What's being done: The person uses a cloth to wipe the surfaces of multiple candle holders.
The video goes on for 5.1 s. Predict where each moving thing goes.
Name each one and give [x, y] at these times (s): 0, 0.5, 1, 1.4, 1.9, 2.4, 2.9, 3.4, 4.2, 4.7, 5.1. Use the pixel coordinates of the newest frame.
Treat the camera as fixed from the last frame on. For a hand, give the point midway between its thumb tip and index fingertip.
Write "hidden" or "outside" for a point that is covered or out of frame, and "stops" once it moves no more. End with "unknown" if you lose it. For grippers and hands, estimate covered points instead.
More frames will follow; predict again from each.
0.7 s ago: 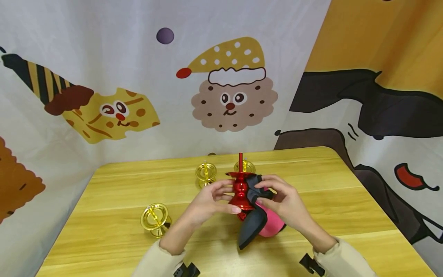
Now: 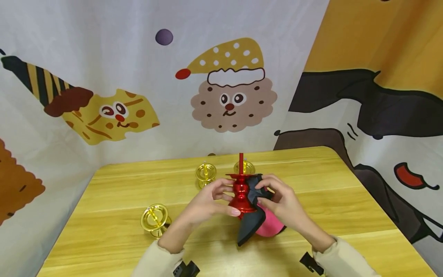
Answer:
red candle holder: [241, 190] [239, 192] [238, 191] [240, 191] [240, 190] [240, 189] [239, 191] [243, 192] [241, 193] [237, 193] [216, 177]
left hand: [239, 198] [242, 200] [240, 199] [238, 199] [241, 196] [239, 197] [242, 199] [240, 200] [234, 185] [230, 190] [208, 177]
right hand: [258, 197] [253, 200] [254, 200] [254, 199] [257, 198] [258, 198] [257, 201] [259, 198] [259, 199] [255, 202] [268, 194]

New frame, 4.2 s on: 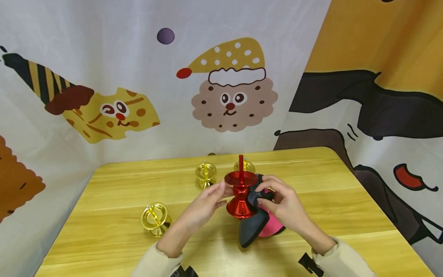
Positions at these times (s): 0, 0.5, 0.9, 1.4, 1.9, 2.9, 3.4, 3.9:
red candle holder: [241, 192] [237, 193] [216, 177] [165, 155] [153, 174] [160, 177] stops
gray and pink cloth: [259, 213] [257, 215] [264, 210] [284, 201] [289, 200] [300, 193] [315, 181] [310, 185]
left hand: [234, 185] [230, 190] [208, 177] [154, 155] [143, 171] [147, 179] [143, 183] [140, 184]
right hand: [259, 199] [255, 202] [268, 194] [300, 181] [305, 183] [319, 170] [323, 161] [300, 186]

